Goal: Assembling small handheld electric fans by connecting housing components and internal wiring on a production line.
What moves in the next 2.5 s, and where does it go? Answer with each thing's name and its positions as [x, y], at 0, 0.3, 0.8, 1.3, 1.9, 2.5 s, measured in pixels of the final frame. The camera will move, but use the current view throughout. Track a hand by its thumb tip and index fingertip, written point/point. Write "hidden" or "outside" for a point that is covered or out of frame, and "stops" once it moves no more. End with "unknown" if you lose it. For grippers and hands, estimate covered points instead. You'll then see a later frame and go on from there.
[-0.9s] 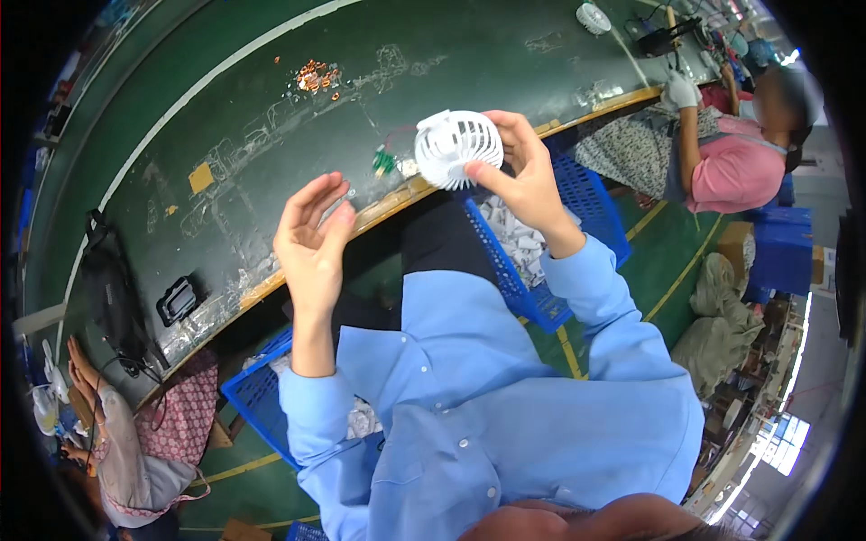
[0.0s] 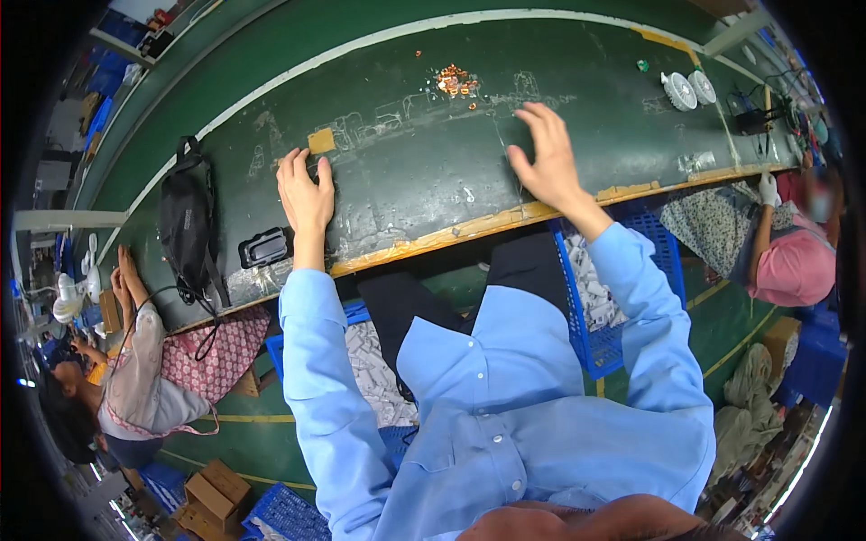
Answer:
left hand: [323, 159]/[306, 149] [317, 158]/[298, 150] [320, 163]/[293, 151] [279, 151]/[239, 187] [322, 93]/[277, 105] [399, 39]/[357, 37]
right hand: [516, 146]/[522, 112] [488, 154]/[496, 125] [489, 155]/[504, 119] [491, 151]/[507, 111] [490, 151]/[503, 116] [487, 156]/[496, 130]

